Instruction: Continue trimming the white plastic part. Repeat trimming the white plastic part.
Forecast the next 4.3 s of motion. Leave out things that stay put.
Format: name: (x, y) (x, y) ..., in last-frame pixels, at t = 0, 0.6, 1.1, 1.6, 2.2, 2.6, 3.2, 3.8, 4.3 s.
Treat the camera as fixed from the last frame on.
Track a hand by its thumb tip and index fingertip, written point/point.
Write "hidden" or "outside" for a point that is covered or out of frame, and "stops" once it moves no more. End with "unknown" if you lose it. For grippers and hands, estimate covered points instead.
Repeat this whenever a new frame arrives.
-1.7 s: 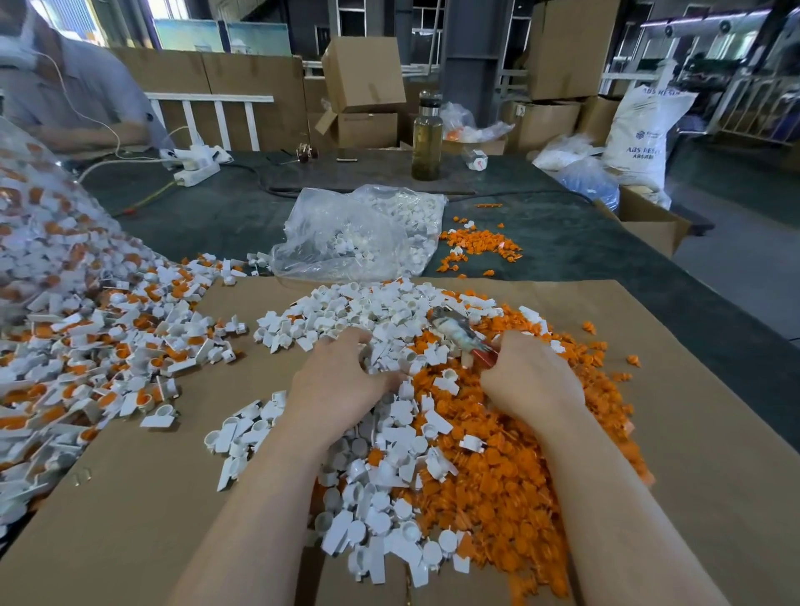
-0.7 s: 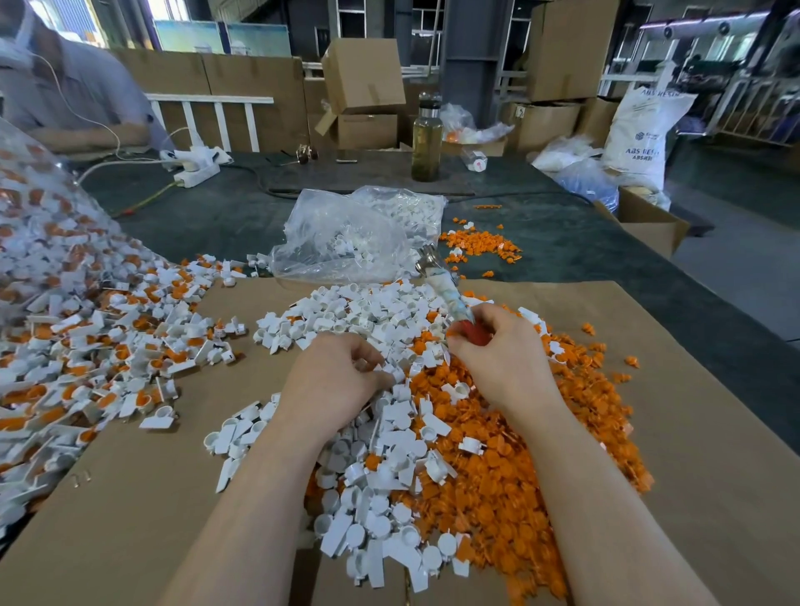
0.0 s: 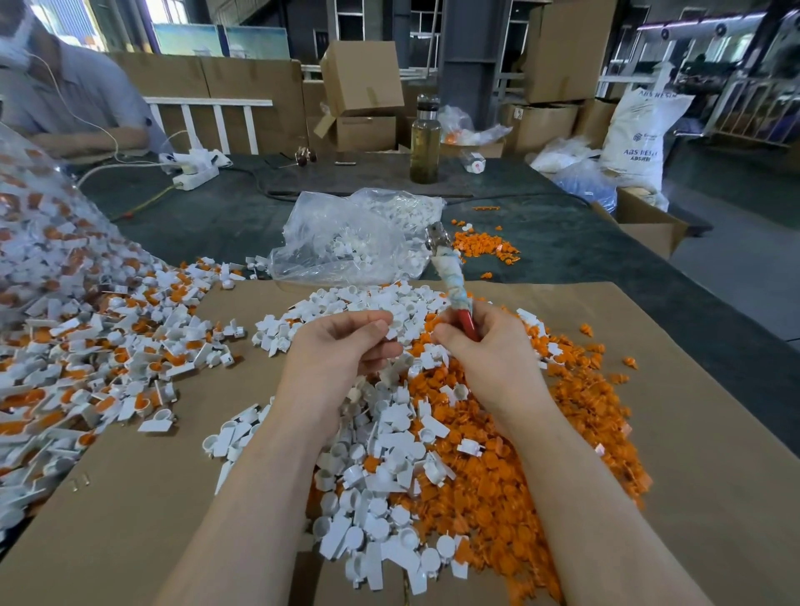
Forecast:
red-handled pliers wrapped in tape: (455, 286) (443, 283) (443, 281) (431, 287) (437, 305) (428, 328) (418, 331) (419, 330) (460, 332)
white plastic part: (381, 327) (399, 320) (409, 314) (405, 316) (374, 306) (356, 295) (351, 294) (321, 305) hidden
small orange cap: (432, 325) (417, 314) (423, 309) (417, 313) (387, 302) (369, 291) (364, 293) (319, 296) hidden
left hand: (384, 326)/(390, 317) (409, 326)/(396, 320) (418, 316)/(411, 314) (414, 316)/(406, 315) (380, 301)/(378, 306) (364, 292)/(363, 295) (358, 294)/(362, 295) (316, 304)/(321, 302) (185, 348)/(190, 331)
right hand: (436, 321)/(437, 323) (419, 311)/(425, 305) (425, 309)/(434, 299) (418, 314)/(420, 306) (424, 359)/(426, 345) (418, 378)/(421, 347) (433, 368)/(425, 369) (429, 369)/(432, 371) (466, 352)/(476, 370)

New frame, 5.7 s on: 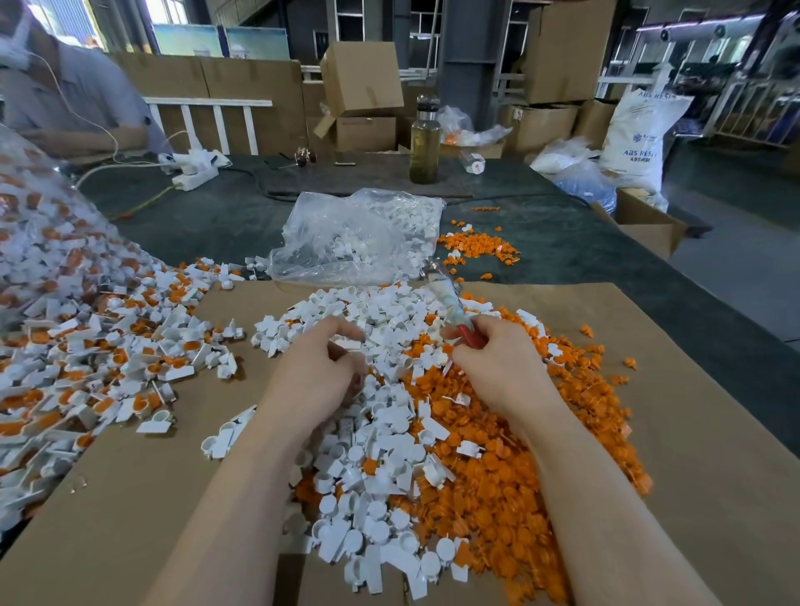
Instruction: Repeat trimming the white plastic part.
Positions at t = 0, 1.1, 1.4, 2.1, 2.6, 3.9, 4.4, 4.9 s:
red-handled pliers wrapped in tape: (454, 309) (461, 280) (444, 285) (446, 284) (430, 287) (424, 331) (458, 310) (459, 334)
white plastic part: (349, 345) (381, 319) (395, 316) (414, 314) (395, 314) (360, 299) (227, 320) hidden
small orange cap: hidden (432, 316) (416, 317) (425, 311) (407, 312) (374, 296) (217, 318) hidden
left hand: (360, 348)/(368, 337) (399, 320)/(388, 309) (404, 318)/(397, 315) (419, 322)/(415, 316) (402, 308)/(398, 313) (369, 302)/(369, 300) (227, 323)/(237, 316) (166, 301)/(213, 308)
right hand: (458, 344)/(442, 337) (436, 310)/(440, 311) (420, 315)/(427, 310) (427, 314)/(437, 306) (419, 329)/(414, 316) (438, 374)/(427, 376) (453, 330)/(462, 347) (472, 355)/(478, 363)

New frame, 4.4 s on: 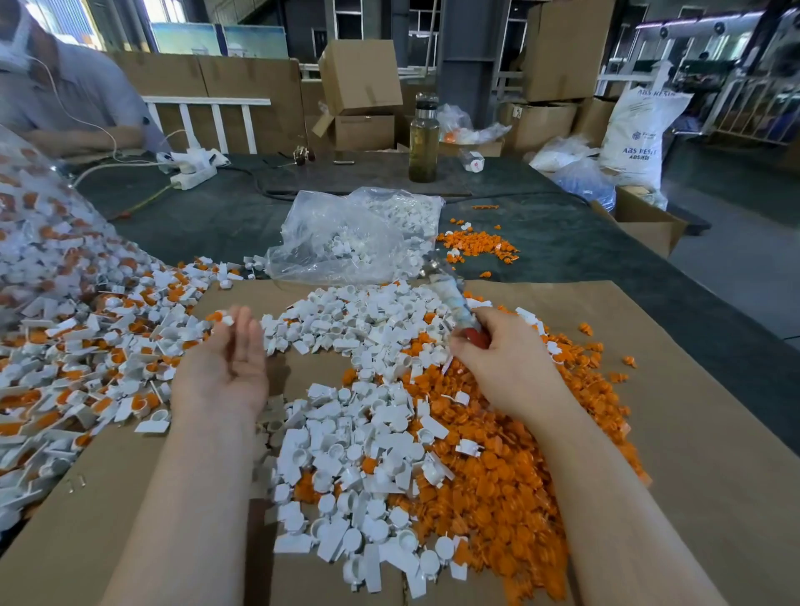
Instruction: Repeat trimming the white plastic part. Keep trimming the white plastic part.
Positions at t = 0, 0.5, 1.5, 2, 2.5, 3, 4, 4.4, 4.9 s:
red-handled pliers wrapped in tape: (456, 309) (458, 332) (456, 330) (467, 299) (457, 296) (454, 292) (462, 286) (472, 274) (450, 280)
white plastic part: hidden hidden hidden hidden (376, 335) (393, 350) (407, 351) (404, 322) (411, 311)
small orange cap: hidden hidden hidden hidden hidden hidden (436, 320) (433, 314) (425, 308)
left hand: (225, 323)/(235, 315) (163, 300)/(211, 308) (363, 363)/(358, 363) (351, 354)/(372, 353) (377, 319)/(381, 342) (393, 332)/(397, 349) (414, 347)/(403, 354) (415, 329)/(404, 327) (420, 320)/(413, 320)
right hand: (452, 329)/(460, 346) (470, 354)/(476, 362) (460, 346)/(475, 349) (462, 325)/(461, 336) (446, 320)/(455, 330) (440, 318)/(444, 322) (443, 315)/(443, 323) (442, 306)/(442, 304) (427, 310)/(438, 304)

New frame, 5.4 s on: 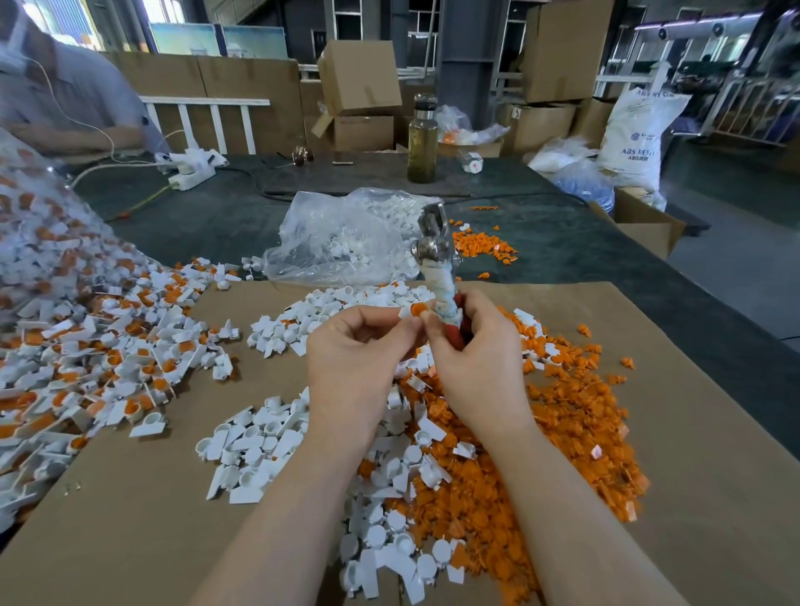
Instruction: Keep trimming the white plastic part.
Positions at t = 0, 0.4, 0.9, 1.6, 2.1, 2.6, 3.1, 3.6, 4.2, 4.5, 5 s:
red-handled pliers wrapped in tape: (441, 282) (425, 287) (432, 321) (420, 331) (447, 315) (463, 325) (446, 347) (444, 347) (458, 305) (463, 286) (472, 285)
white plastic part: (406, 312) (390, 312) (365, 299) (357, 299) (234, 317) hidden hidden hidden hidden hidden hidden
small orange cap: (419, 309) (402, 311) (380, 294) (372, 295) (225, 311) hidden hidden hidden hidden hidden hidden
white plastic part: hidden hidden hidden hidden hidden hidden hidden hidden (381, 342) (380, 323) (383, 322)
left hand: (415, 319)/(408, 319) (398, 308)/(393, 317) (372, 297)/(372, 302) (366, 296)/(368, 303) (233, 316)/(239, 311) (171, 340)/(174, 322) (376, 346)/(376, 341) (392, 369)/(381, 364) (394, 345)/(392, 332) (384, 324)/(384, 312) (398, 326)/(390, 319)
right hand: (423, 312)/(430, 306) (413, 324)/(409, 311) (429, 374)/(426, 341) (442, 378)/(424, 382) (437, 347)/(460, 359) (475, 352)/(487, 363) (456, 367)/(468, 372) (452, 370)/(465, 369) (450, 331)/(457, 341) (439, 322)/(440, 328) (457, 318)/(458, 321)

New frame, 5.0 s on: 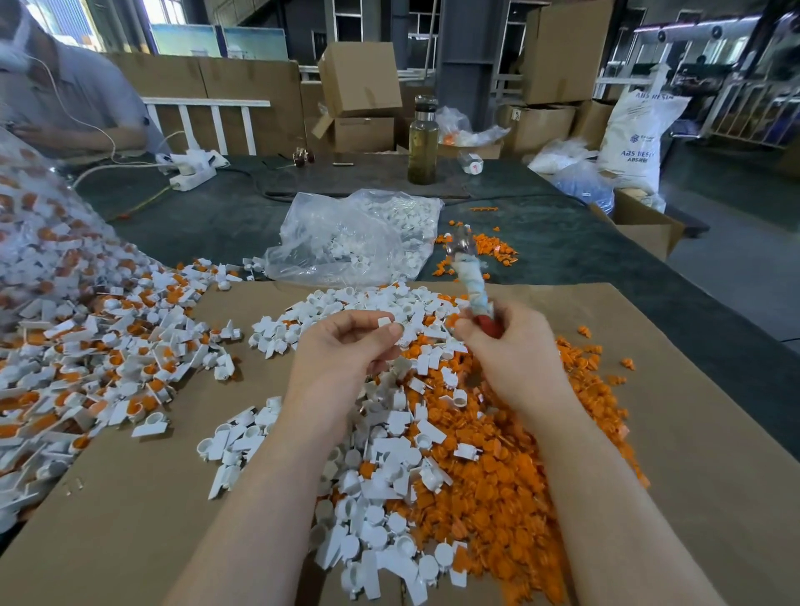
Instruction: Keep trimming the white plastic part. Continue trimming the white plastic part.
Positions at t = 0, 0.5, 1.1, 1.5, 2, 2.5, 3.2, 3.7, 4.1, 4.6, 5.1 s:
red-handled pliers wrapped in tape: (474, 286) (626, 317) (443, 339) (435, 352) (465, 294) (448, 285) (431, 290) (437, 297) (427, 329) (414, 337) (406, 338)
white plastic part: (385, 322) (365, 317) (365, 319) (371, 321) (391, 327) (400, 327) (408, 327) (381, 318) (361, 306) (355, 302) (350, 305)
small orange cap: hidden hidden hidden hidden hidden (414, 329) (415, 328) (395, 318) (375, 304) (368, 301) (361, 302)
left hand: (400, 327)/(392, 320) (381, 321)/(373, 316) (379, 323)/(371, 316) (387, 327)/(379, 322) (405, 332)/(394, 327) (407, 335)/(397, 330) (414, 330)/(416, 327) (392, 321)/(385, 323) (373, 308)/(370, 310) (363, 307)/(364, 306) (356, 307)/(355, 306)
right hand: (459, 319)/(459, 321) (613, 352)/(617, 354) (462, 359)/(465, 367) (454, 373)/(458, 368) (443, 331)/(449, 329) (421, 325)/(436, 307) (421, 323)/(432, 301) (423, 343)/(421, 332) (421, 382)/(418, 368) (415, 383)/(412, 377) (408, 373)/(409, 372)

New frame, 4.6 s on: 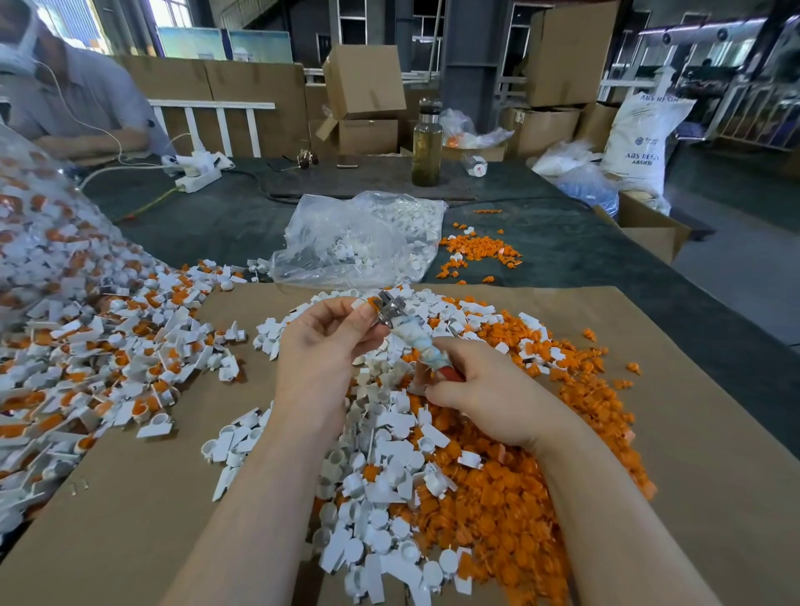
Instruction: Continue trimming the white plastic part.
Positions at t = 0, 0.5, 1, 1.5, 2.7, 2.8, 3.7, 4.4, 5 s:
red-handled pliers wrapped in tape: (419, 340) (410, 341) (472, 312) (464, 339) (459, 308) (459, 306) (473, 284) (442, 292) (440, 292)
white plastic part: (360, 305) (354, 307) (208, 326) hidden hidden hidden hidden hidden hidden
small orange cap: (372, 304) (365, 305) (199, 326) hidden hidden hidden hidden hidden hidden
white plastic part: hidden hidden hidden hidden (380, 334) (373, 333) (374, 322) (408, 320) (416, 327)
small orange cap: hidden hidden hidden hidden hidden hidden (435, 322) (418, 324) (429, 326)
left hand: (367, 309)/(369, 309) (360, 310)/(359, 308) (210, 334)/(220, 319) (266, 300)/(270, 296) (373, 334)/(386, 332) (365, 327)/(385, 328) (375, 315)/(384, 316) (415, 322)/(409, 319) (420, 330)/(424, 322)
right hand: (419, 386)/(416, 380) (412, 376)/(413, 375) (471, 338)/(483, 354) (480, 364)/(487, 362) (449, 334)/(464, 332) (445, 331)/(462, 329) (435, 319)/(441, 316) (423, 324)/(435, 322) (427, 328)/(433, 330)

